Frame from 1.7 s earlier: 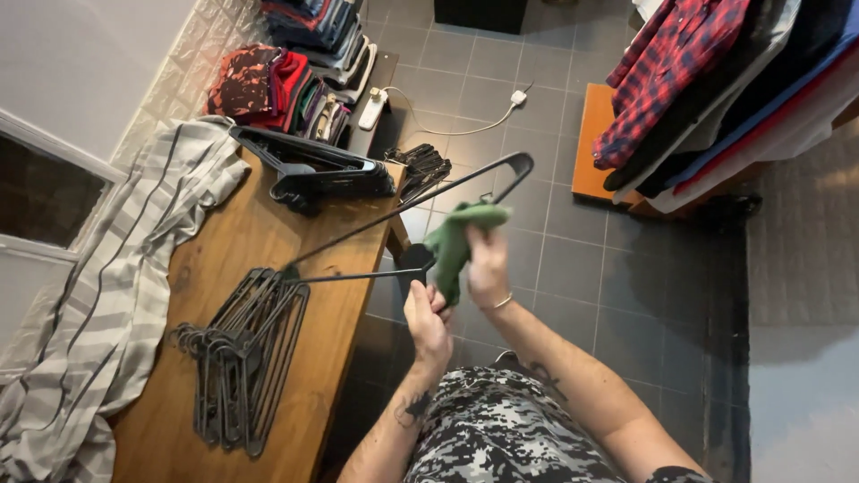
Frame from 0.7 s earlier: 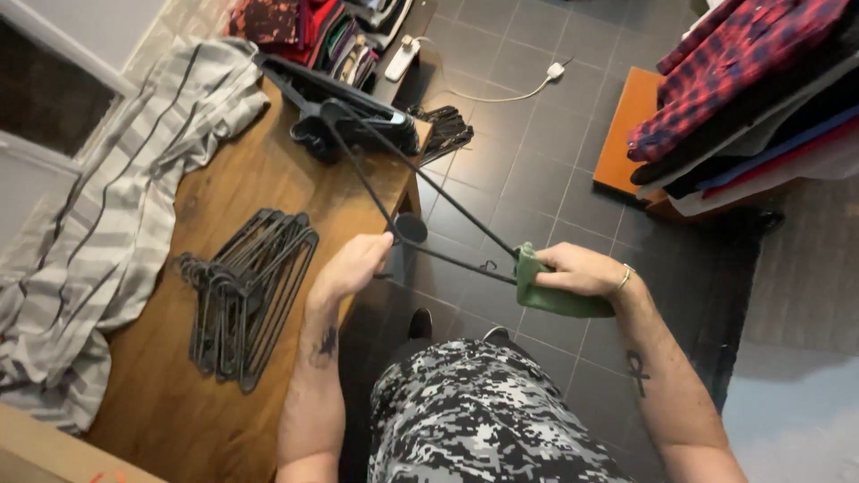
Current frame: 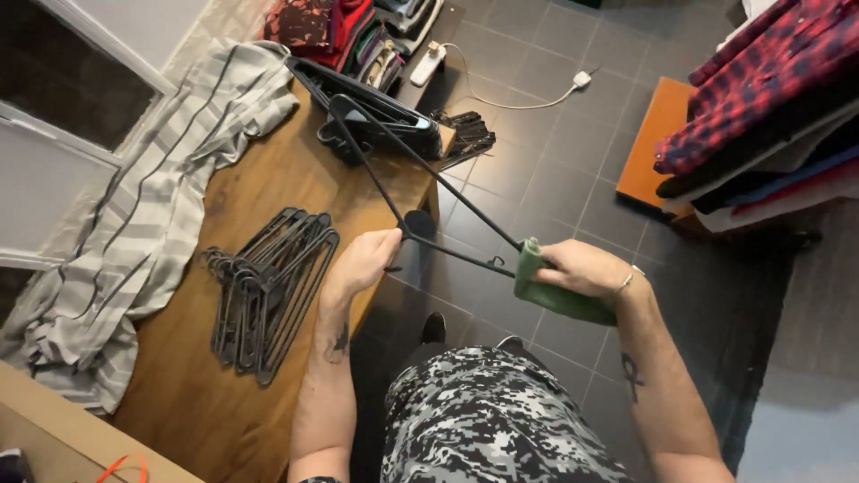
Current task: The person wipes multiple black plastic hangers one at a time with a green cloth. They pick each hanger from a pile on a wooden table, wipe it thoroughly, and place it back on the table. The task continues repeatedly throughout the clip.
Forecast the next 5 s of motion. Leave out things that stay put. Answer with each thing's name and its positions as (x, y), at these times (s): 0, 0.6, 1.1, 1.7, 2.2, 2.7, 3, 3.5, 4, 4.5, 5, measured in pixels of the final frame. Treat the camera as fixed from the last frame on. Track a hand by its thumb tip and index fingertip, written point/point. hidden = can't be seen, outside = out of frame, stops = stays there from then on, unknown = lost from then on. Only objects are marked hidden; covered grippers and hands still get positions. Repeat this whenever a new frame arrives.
green cloth: (550, 284) (535, 214) (563, 209) (602, 153) (525, 222) (544, 237) (522, 261) (619, 242) (483, 278) (492, 277) (513, 304)
black plastic hanger with round disc: (434, 205) (535, 269) (536, 286) (538, 255) (538, 235) (535, 230) (539, 238) (435, 200) (466, 197) (453, 215) (469, 234)
left hand: (400, 233)/(393, 260) (498, 284)/(482, 303) (497, 298)/(475, 307) (505, 266)/(480, 283) (487, 227)/(464, 260) (478, 223)/(458, 260) (490, 237)/(470, 271) (393, 226)/(393, 253) (451, 243)/(469, 257) (478, 250)/(486, 256) (492, 275)/(498, 288)
right hand: (530, 274)/(543, 275) (527, 190)/(531, 199) (551, 201)/(540, 196) (619, 130)/(611, 142) (532, 177)/(517, 193) (524, 209)/(518, 236) (502, 249)/(507, 253) (638, 198)/(611, 211) (505, 255)/(482, 249) (493, 262)/(486, 257) (505, 279)/(512, 291)

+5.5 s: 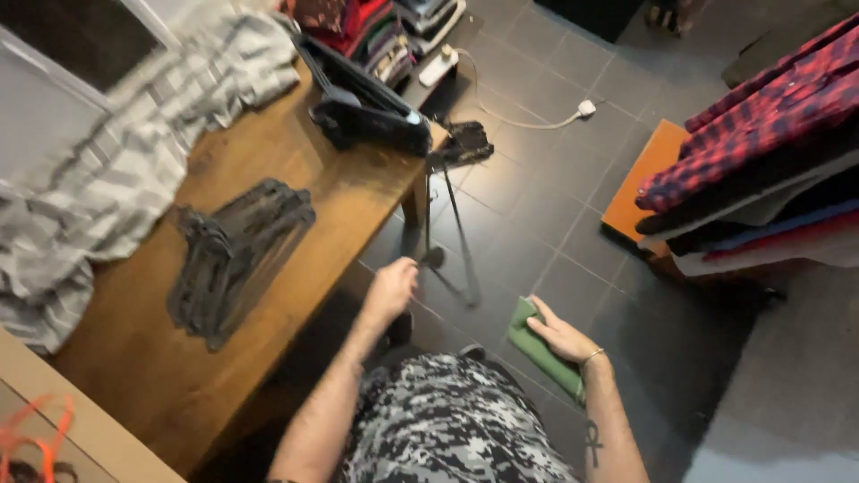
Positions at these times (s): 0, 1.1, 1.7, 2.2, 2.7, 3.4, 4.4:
green cloth: (540, 349) (477, 238) (448, 207) (444, 197) (401, 204) (342, 248) (333, 266)
black plastic hanger with round disc: (447, 239) (394, 133) (356, 91) (353, 85) (359, 81) stops
black plastic hanger: (248, 271) (248, 271) (248, 271) (248, 271) (248, 271) (248, 271) (283, 273)
left hand: (412, 270)/(417, 268) (350, 149)/(347, 142) (326, 106)/(322, 101) (321, 107)/(307, 95) (363, 182)/(377, 200) (350, 260)/(339, 250) (277, 267)/(283, 269)
right hand: (527, 318)/(530, 296) (473, 199)/(473, 215) (435, 177)/(441, 195) (438, 165)/(425, 185) (401, 188)/(394, 188) (352, 238)/(345, 252) (332, 233)/(324, 248)

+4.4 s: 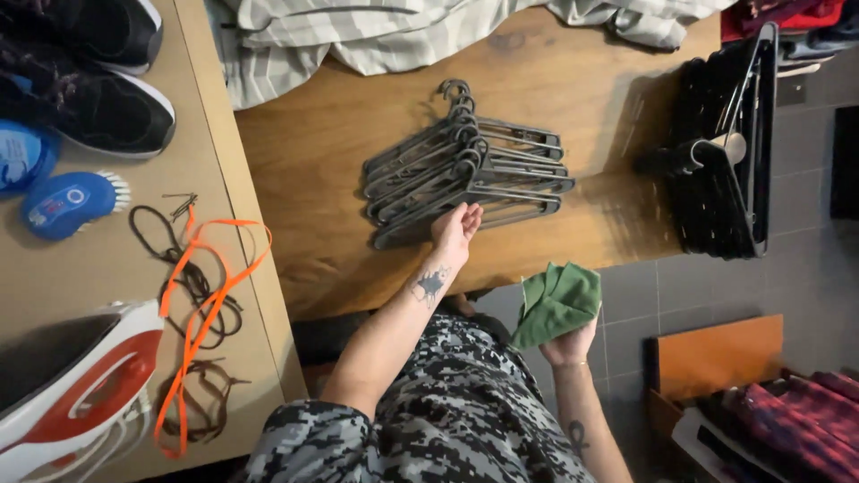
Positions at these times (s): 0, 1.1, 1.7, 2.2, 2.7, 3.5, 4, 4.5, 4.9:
green cloth: (556, 303) (622, 297) (655, 335) (694, 428) (662, 425) (695, 412) (691, 399) (714, 405) (724, 431)
black plastic hanger: (466, 212) (466, 222) (610, 277) (667, 376) (660, 378) (671, 348) (669, 356) (659, 382) (666, 328)
left hand: (466, 203)/(468, 207) (461, 211)/(462, 214) (635, 311)/(631, 301) (677, 402)/(682, 389) (663, 403)/(666, 393) (691, 362)/(690, 362) (691, 389)/(683, 388) (671, 381)/(668, 383) (678, 344)/(674, 346)
right hand: (594, 288)/(553, 268) (669, 305)/(646, 269) (681, 353)/(670, 318) (731, 446)/(715, 405) (659, 430)/(650, 433) (725, 444)/(720, 405) (691, 390)/(679, 382) (689, 405)/(696, 410) (756, 439)/(717, 425)

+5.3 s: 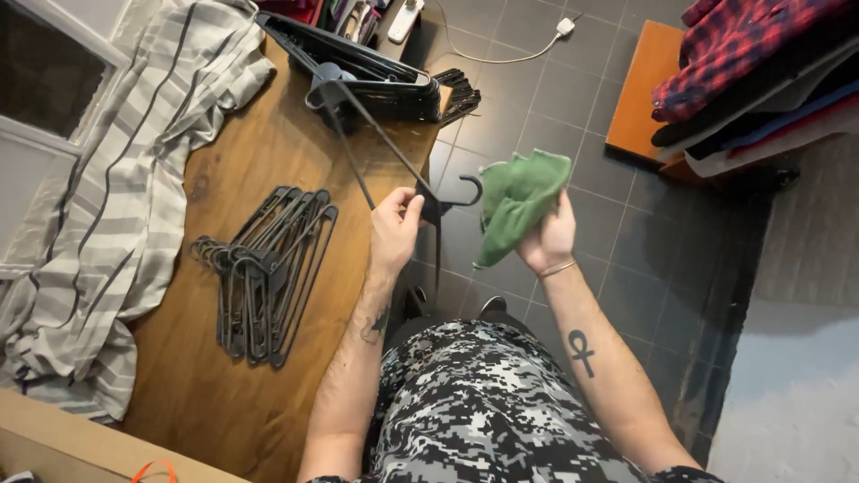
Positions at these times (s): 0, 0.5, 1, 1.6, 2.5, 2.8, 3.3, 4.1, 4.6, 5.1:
green cloth: (518, 203) (490, 218) (490, 209) (511, 207) (477, 167) (454, 204) (498, 175) (504, 209) (481, 243) (484, 240)
black plastic hanger: (400, 201) (451, 192) (447, 187) (467, 186) (498, 175) (484, 178) (446, 195) (455, 244) (452, 261) (391, 283)
left hand: (416, 197)/(423, 197) (436, 196)/(446, 174) (485, 222)/(485, 218) (390, 175)/(406, 208) (459, 200)/(456, 237) (434, 187)/(447, 222) (405, 199)/(416, 234) (434, 225)/(439, 245) (423, 232)/(427, 258) (362, 239)/(337, 273)
right hand: (557, 180)/(528, 159) (509, 196)/(498, 190) (509, 200)/(488, 194) (540, 190)/(522, 189) (513, 144)/(500, 165) (484, 177)/(464, 202) (540, 163)/(519, 178) (448, 248)/(443, 234) (439, 271)/(442, 257) (474, 238)/(464, 221)

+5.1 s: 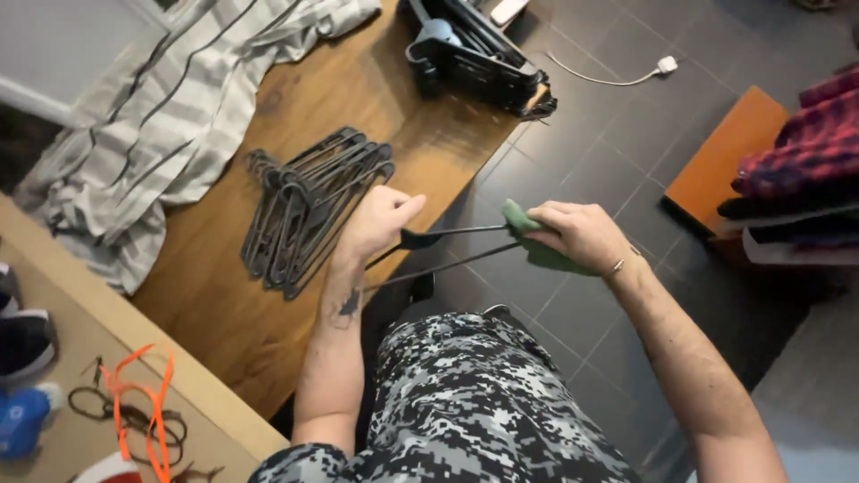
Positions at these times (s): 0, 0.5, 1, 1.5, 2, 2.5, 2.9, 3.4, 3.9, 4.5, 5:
green cloth: (540, 241) (612, 208) (559, 225) (531, 257) (527, 252) (561, 225) (541, 255) (555, 287) (549, 263) (596, 174) (541, 191)
black plastic hanger: (436, 252) (455, 250) (467, 251) (430, 247) (459, 258) (448, 245) (444, 245) (438, 250) (439, 238) (487, 225) (509, 209)
left hand: (425, 200)/(391, 224) (420, 192)/(391, 219) (431, 197)/(401, 221) (430, 186)/(399, 207) (467, 211)/(442, 235) (449, 194)/(420, 215) (442, 187)/(417, 212) (443, 194)/(413, 214) (437, 173)/(409, 201) (463, 155)/(446, 187) (459, 147)/(437, 172)
right hand: (529, 236)/(526, 217) (660, 178)/(633, 187) (599, 196)/(579, 178) (517, 259)/(530, 252) (513, 260)/(523, 243) (556, 218)/(564, 211) (541, 246)/(539, 241) (534, 265)/(540, 262) (536, 235)/(552, 240) (665, 141)/(631, 149) (589, 157)/(573, 166)

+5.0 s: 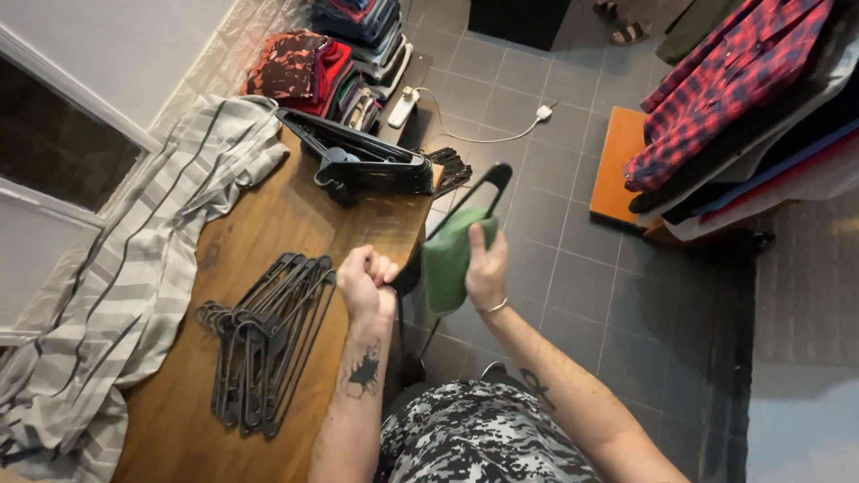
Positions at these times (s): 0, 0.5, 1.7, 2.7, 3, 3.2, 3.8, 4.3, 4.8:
green cloth: (452, 258) (413, 320) (556, 244) (477, 276) (496, 313) (508, 299) (448, 295) (455, 287) (458, 291)
black plastic hanger: (432, 282) (395, 218) (464, 251) (457, 266) (469, 287) (437, 254) (477, 277) (472, 266) (475, 263)
left hand: (373, 246)/(361, 272) (306, 216)/(308, 249) (452, 309)/(466, 317) (494, 315)/(475, 332) (439, 279)/(433, 308) (382, 266)/(379, 295) (418, 268)/(411, 296) (441, 285)/(441, 318) (458, 310)/(458, 332)
right hand: (477, 220)/(470, 230) (420, 300)/(418, 302) (599, 224)/(583, 227) (480, 256)/(476, 258) (476, 287)/(478, 293) (514, 272)/(503, 280) (448, 269)/(448, 275) (475, 252)/(460, 276) (478, 254)/(473, 281)

